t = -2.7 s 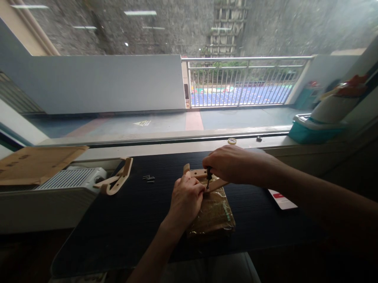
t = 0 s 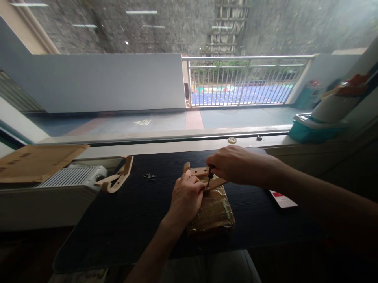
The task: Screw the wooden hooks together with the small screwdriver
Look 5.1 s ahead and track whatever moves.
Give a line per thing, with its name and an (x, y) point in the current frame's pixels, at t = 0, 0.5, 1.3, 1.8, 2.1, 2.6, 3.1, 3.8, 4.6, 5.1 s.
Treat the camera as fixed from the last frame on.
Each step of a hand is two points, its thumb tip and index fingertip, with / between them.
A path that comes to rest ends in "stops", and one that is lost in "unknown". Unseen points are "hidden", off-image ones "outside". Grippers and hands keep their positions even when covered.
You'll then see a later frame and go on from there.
small black screwdriver: (211, 173) (211, 172) (238, 169) (225, 176) (222, 175) (218, 173) (210, 171) stops
right hand: (215, 169)/(218, 173) (213, 167)/(217, 173) (239, 167)/(239, 167) (224, 174)/(226, 173) (221, 173)/(221, 173) (218, 173)/(218, 173) (205, 169)/(211, 170) (210, 170)/(211, 171) (210, 168)/(211, 170) (209, 167)/(211, 172)

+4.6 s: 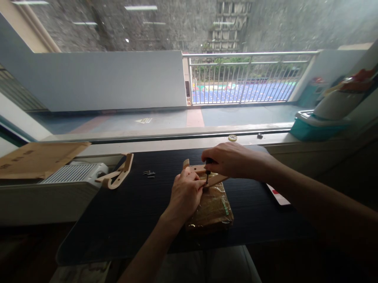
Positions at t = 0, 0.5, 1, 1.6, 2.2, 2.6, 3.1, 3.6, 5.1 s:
right hand: (208, 165)/(210, 167) (207, 163)/(210, 168) (212, 165)/(215, 171) (214, 165)/(217, 172) (213, 166)/(214, 170) (212, 163)/(217, 170) (215, 165)/(218, 173) (211, 166)/(215, 170) (216, 168)/(218, 172)

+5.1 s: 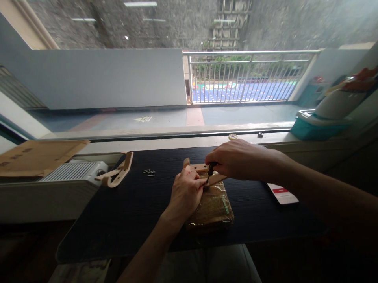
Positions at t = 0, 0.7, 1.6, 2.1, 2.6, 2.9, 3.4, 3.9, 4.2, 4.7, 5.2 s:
left hand: (204, 184)/(207, 185) (203, 184)/(207, 184) (204, 184)/(207, 184) (204, 184)/(208, 185) (204, 184)/(209, 184) (201, 185)/(208, 178) (197, 186)/(198, 171) (197, 186)/(197, 177) (196, 186)/(196, 180) stops
right hand: (216, 167)/(219, 171) (211, 166)/(213, 169) (215, 165)/(218, 172) (212, 165)/(216, 168) (211, 163)/(217, 171) (213, 164)/(215, 170) (208, 166)/(213, 168) (211, 165)/(213, 168) (213, 164)/(212, 169) (210, 162)/(217, 166) (208, 166)/(212, 171)

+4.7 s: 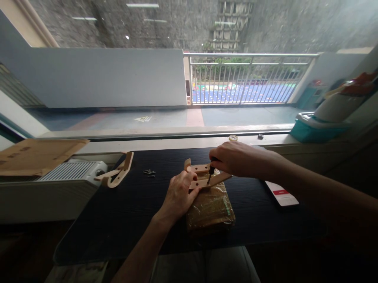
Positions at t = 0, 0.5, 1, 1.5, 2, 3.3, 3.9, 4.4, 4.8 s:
right hand: (213, 163)/(219, 167) (211, 167)/(214, 172) (219, 168)/(217, 175) (215, 167)/(217, 170) (214, 164)/(216, 170) (217, 168)/(218, 175) stops

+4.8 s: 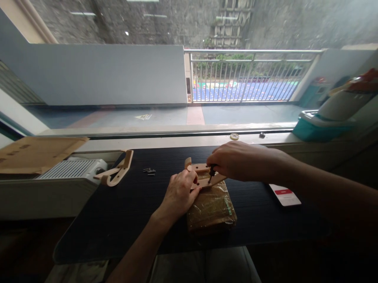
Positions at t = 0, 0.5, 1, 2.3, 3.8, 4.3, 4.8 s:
left hand: (199, 186)/(197, 184) (199, 186)/(197, 183) (199, 186)/(198, 184) (203, 185)/(206, 173) (208, 180)/(205, 189) stops
right hand: (219, 166)/(223, 173) (219, 166)/(222, 169) (214, 165)/(216, 170) (213, 167)/(219, 170) (213, 164)/(216, 165) (215, 165)/(218, 169) (219, 165)/(219, 172)

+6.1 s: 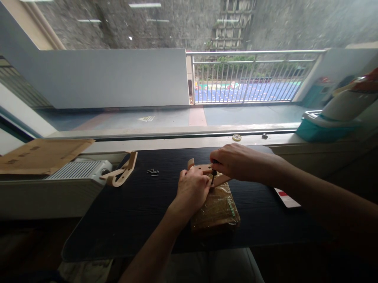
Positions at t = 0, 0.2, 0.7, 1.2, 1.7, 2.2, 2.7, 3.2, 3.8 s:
small black screwdriver: (214, 171) (215, 170) (216, 170) (213, 172) (216, 170) (213, 171) (215, 176) (228, 159) (223, 174)
right hand: (215, 166)/(220, 169) (219, 166)/(222, 171) (218, 164)/(222, 168) (220, 169)/(223, 174) (217, 164)/(224, 167) (215, 166)/(219, 172) (224, 171)/(224, 179) (227, 164)/(225, 167) (227, 173)/(222, 177)

